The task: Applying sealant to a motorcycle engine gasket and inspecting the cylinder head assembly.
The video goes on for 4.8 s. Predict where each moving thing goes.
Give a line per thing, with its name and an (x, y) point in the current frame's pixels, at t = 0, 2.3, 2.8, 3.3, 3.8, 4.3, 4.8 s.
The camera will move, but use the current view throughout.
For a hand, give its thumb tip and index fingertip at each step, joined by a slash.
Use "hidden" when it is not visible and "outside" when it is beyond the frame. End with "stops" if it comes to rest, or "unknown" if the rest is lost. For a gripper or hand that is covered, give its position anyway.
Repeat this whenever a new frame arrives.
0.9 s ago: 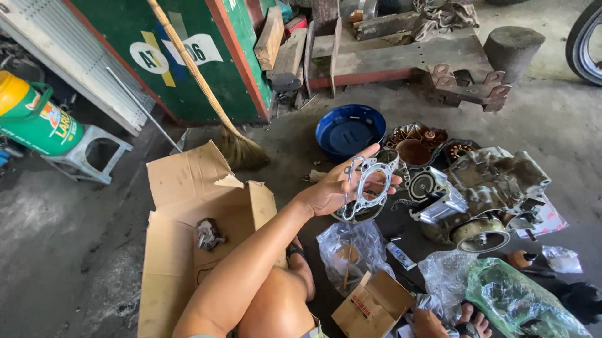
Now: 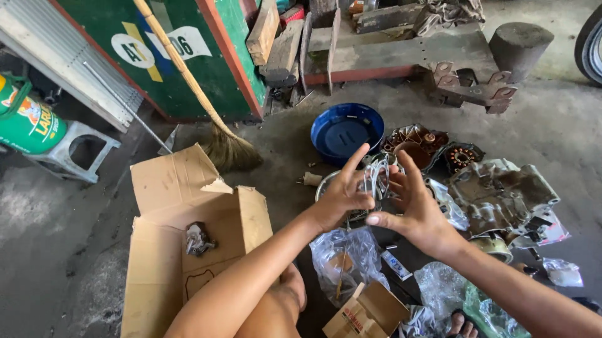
metal engine gasket: (377, 180) hidden (508, 159) (435, 191) (412, 200) (532, 198) (513, 195)
silver cylinder head: hidden (382, 140) (371, 174) (378, 169) (385, 178) (395, 181) (402, 179)
left hand: (368, 201)/(365, 144) (359, 166)/(364, 119) (341, 165)/(349, 166) (351, 169)/(353, 160) (357, 178)/(370, 167) (362, 178)/(373, 169) (381, 202)/(360, 163)

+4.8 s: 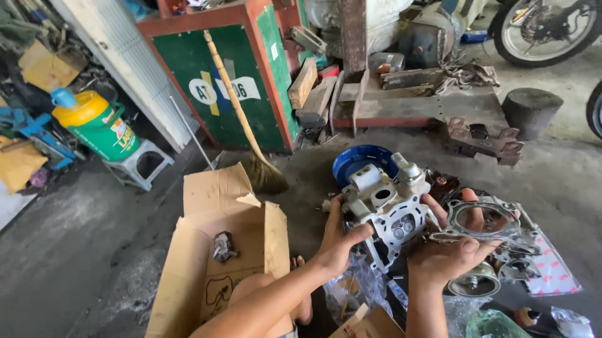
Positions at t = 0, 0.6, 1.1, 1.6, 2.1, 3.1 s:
metal engine gasket: (484, 225) (481, 228) (467, 215) (455, 214) (375, 227) (380, 235)
silver cylinder head: (386, 207) (388, 218) (391, 225) (358, 218) (341, 206) (355, 213)
left hand: (365, 226)/(353, 192) (364, 230)/(357, 209) (374, 256)/(359, 185) (323, 230)/(338, 194) (302, 203)/(322, 192) (320, 214)/(348, 205)
right hand: (474, 238)/(508, 214) (501, 241)/(483, 217) (493, 235)/(450, 202) (484, 234)/(452, 196) (351, 257)/(430, 197) (349, 260)/(428, 195)

